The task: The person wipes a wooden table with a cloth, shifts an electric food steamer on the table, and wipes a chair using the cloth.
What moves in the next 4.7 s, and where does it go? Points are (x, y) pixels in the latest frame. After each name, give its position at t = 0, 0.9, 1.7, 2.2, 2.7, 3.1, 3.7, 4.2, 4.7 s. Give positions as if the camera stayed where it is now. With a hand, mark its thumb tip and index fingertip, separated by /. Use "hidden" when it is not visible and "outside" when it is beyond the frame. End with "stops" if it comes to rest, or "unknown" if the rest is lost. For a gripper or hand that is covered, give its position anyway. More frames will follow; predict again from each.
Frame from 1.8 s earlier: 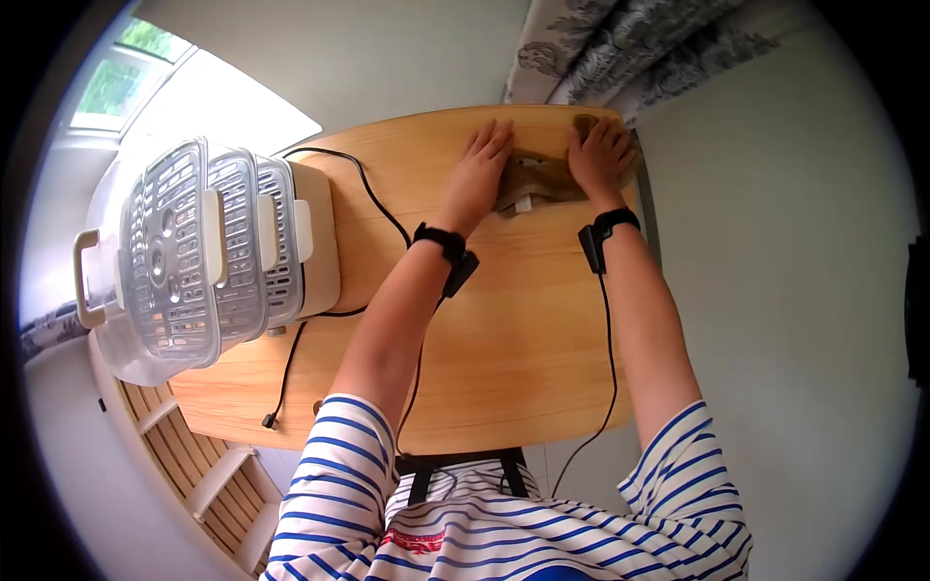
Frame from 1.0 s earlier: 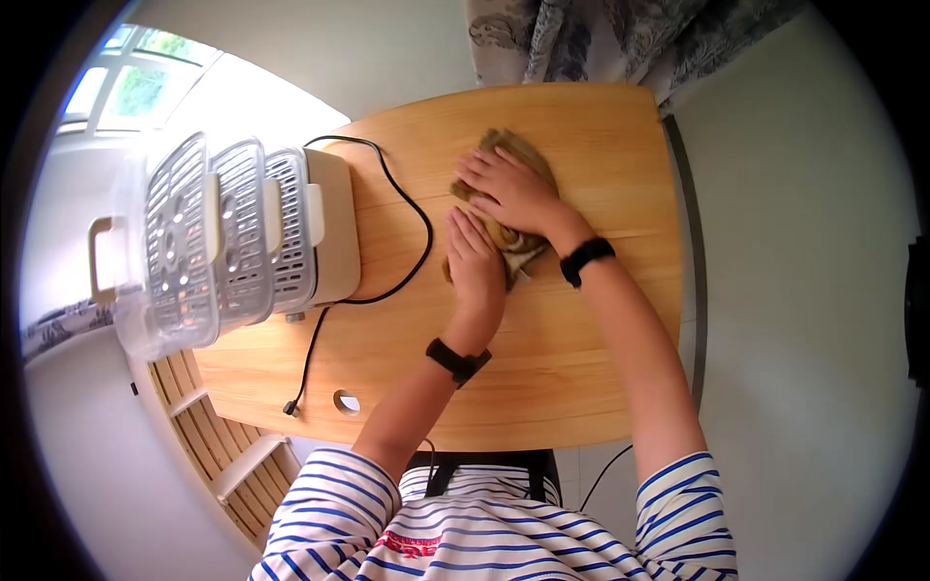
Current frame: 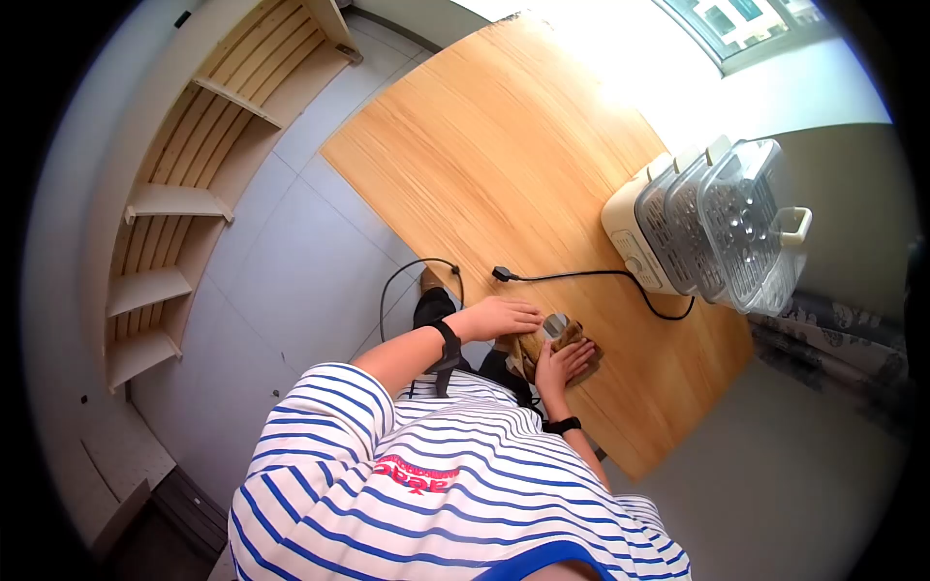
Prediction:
brown cloth: (552, 343) (440, 214) (520, 348) (520, 351) (523, 358) (521, 358) (568, 359) (535, 322) (521, 349)
left hand: (514, 328)/(536, 325) (405, 206)/(413, 185) (504, 340)/(510, 333) (513, 340)/(512, 330) (514, 348)/(517, 329) (510, 349)/(513, 330) (565, 368)/(565, 355) (538, 331)/(532, 328) (521, 359)/(525, 344)
right hand: (544, 340)/(585, 340) (451, 204)/(478, 169) (517, 372)/(523, 343) (522, 372)/(526, 344) (531, 370)/(532, 361) (533, 369)/(528, 367) (581, 375)/(589, 367) (560, 340)/(561, 331) (543, 355)/(554, 345)

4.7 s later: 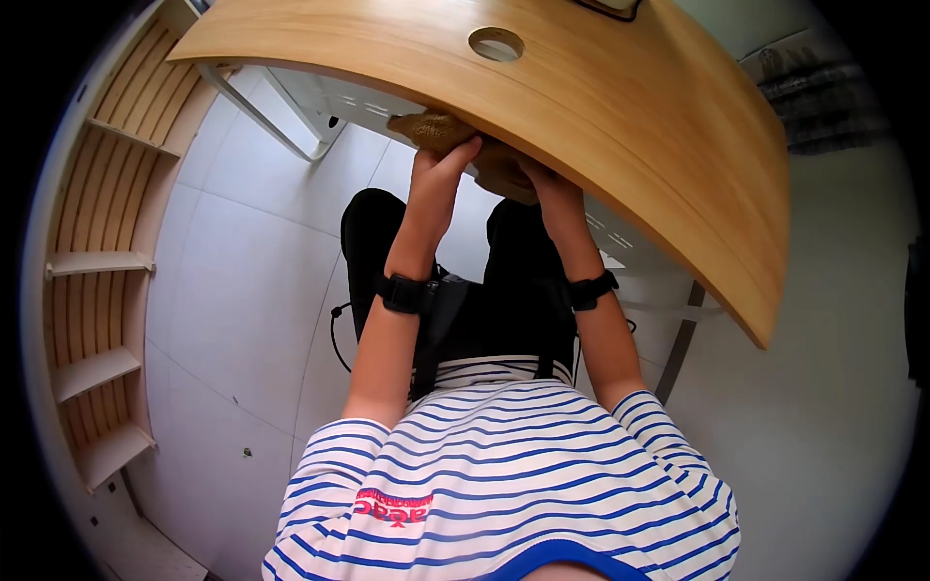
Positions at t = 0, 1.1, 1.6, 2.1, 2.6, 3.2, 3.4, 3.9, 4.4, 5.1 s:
brown cloth: (472, 150) (419, 172) (423, 178) (444, 168) (432, 182) (461, 214) (447, 226) (452, 188) (478, 191) (555, 72)
left hand: (471, 139)/(470, 120) (409, 219)/(423, 153) (359, 184)/(407, 142) (440, 213)/(461, 178) (427, 227)/(449, 189) (454, 252)/(444, 196) (459, 250)/(462, 205) (426, 174)/(426, 140) (377, 157)/(380, 138) (495, 131)/(542, 75)
right hand: (521, 159)/(531, 139) (479, 264)/(503, 197) (492, 251)/(494, 223) (507, 219)/(519, 185) (504, 214)/(515, 193) (532, 178)/(537, 167) (515, 204)/(512, 193) (519, 193)/(536, 179) (551, 220)/(582, 220) (549, 145)/(560, 86)

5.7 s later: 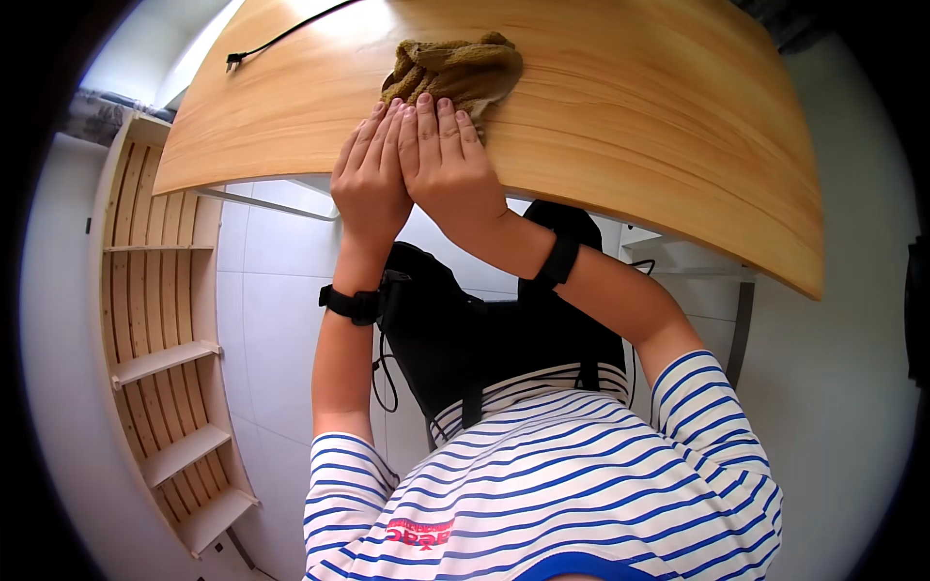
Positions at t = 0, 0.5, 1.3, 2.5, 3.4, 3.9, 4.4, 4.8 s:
brown cloth: (450, 80) (507, 102) (800, 204) (439, 133) (292, 127) (328, 136) (499, 145) (496, 139)
left hand: (403, 139)/(405, 109) (491, 164)/(495, 129) (781, 269)/(806, 244) (408, 174)/(410, 156) (257, 174)/(247, 159) (303, 187)/(294, 167) (478, 130)/(486, 65) (476, 138)/(475, 71)
right hand: (421, 147)/(417, 110) (525, 181)/(521, 140) (792, 251)/(810, 250) (436, 162)/(431, 162) (256, 161)/(261, 156) (313, 171)/(307, 159) (501, 165)/(517, 119) (492, 168)/(512, 119)

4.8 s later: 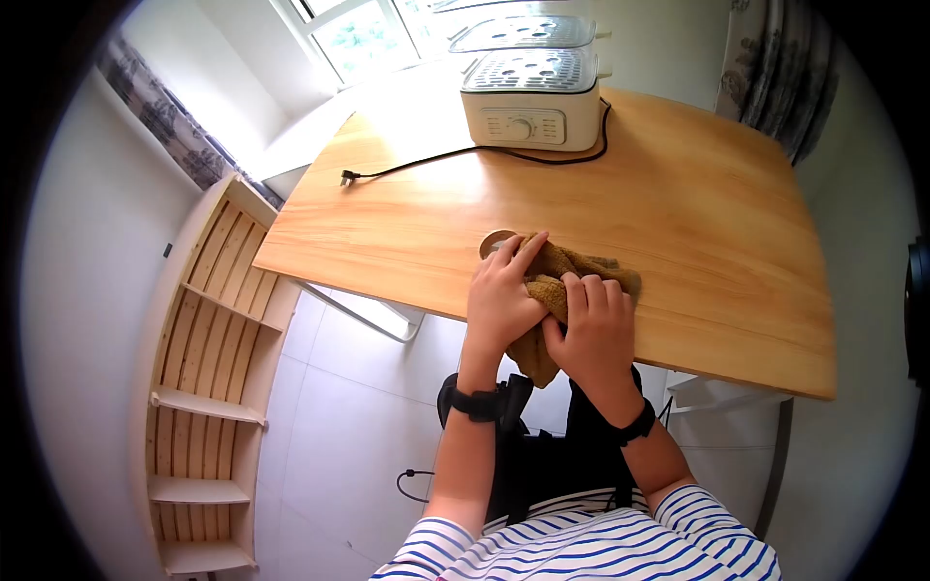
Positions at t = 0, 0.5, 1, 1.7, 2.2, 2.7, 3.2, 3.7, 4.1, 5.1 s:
brown cloth: (555, 290) (557, 291) (558, 296) (481, 274) (443, 281) (506, 362) (516, 409) (517, 399) (531, 300) (395, 258)
left hand: (540, 288)/(542, 233) (537, 295)/(540, 238) (528, 320)/(527, 268) (460, 312)/(441, 288) (444, 349)/(377, 326) (532, 422)/(518, 388) (517, 475)/(515, 435) (467, 412)/(454, 398) (533, 309)/(505, 257) (364, 290)/(364, 254)
right hand: (551, 314)/(568, 276) (550, 316)/(568, 278) (550, 326)/(564, 284) (458, 304)/(454, 276) (434, 311)/(423, 284) (532, 410)/(499, 382) (564, 439)/(543, 394) (572, 399)/(578, 364) (538, 329)/(549, 290) (372, 295)/(379, 264)

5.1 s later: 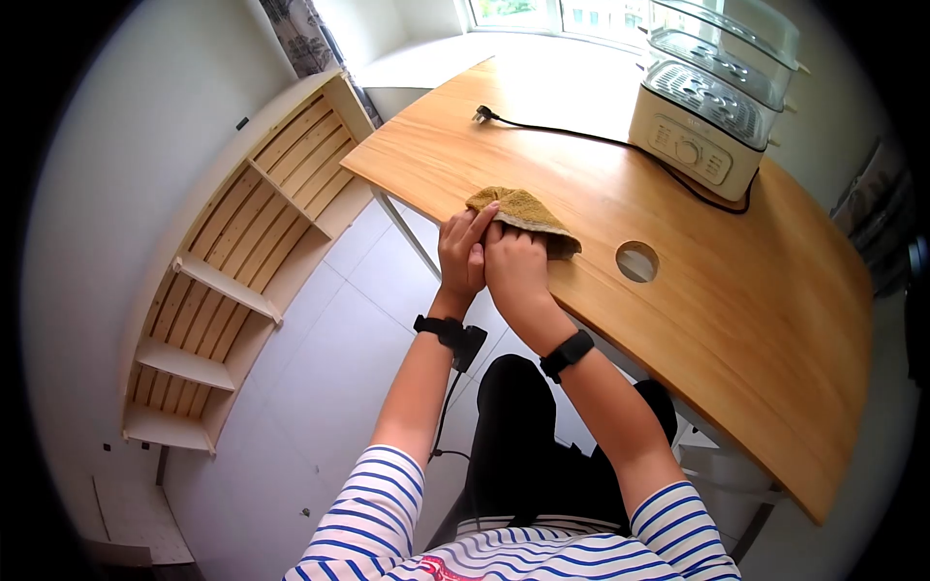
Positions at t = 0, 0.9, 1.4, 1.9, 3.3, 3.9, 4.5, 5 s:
brown cloth: (523, 221) (605, 284) (712, 415) (675, 424) (734, 410) (718, 344) (658, 271) (660, 285)
left hand: (482, 242)/(495, 203) (610, 308)/(600, 270) (689, 385)/(714, 370) (597, 414)/(566, 324) (688, 380)/(699, 337) (715, 350)/(721, 321) (644, 276)/(641, 255) (647, 282)/(643, 273)
right hand: (478, 247)/(498, 219) (550, 300)/(563, 268) (694, 437)/(715, 413) (732, 444)/(757, 400) (770, 443)/(800, 418) (713, 377)/(736, 345) (640, 297)/(666, 268) (641, 311)/(661, 293)

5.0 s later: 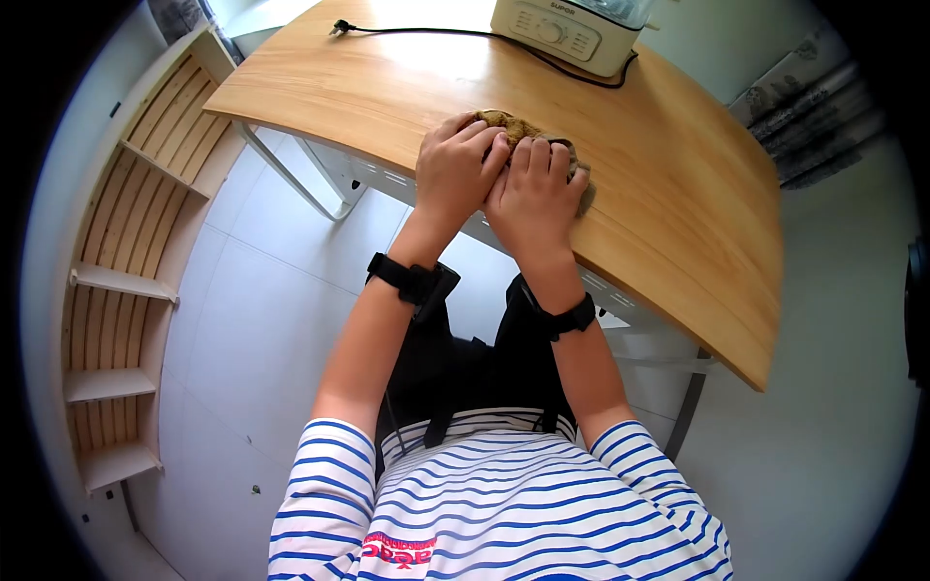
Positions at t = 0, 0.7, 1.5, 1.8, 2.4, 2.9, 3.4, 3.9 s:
brown cloth: (520, 142) (559, 250) (381, 330) (313, 318) (261, 389) (283, 439) (280, 402) (229, 289)
left hand: (504, 139)/(500, 133) (528, 271)/(537, 238) (382, 330)/(337, 279) (339, 320)/(291, 281) (273, 387)/(230, 369) (258, 562)/(220, 550) outside outside
right hand: (504, 170)/(524, 151) (573, 282)/(596, 265) (406, 368)/(389, 368) (331, 347)/(312, 353) (285, 390)/(270, 398) (287, 410)/(281, 408) (288, 386)/(282, 379) (242, 283)/(234, 283)

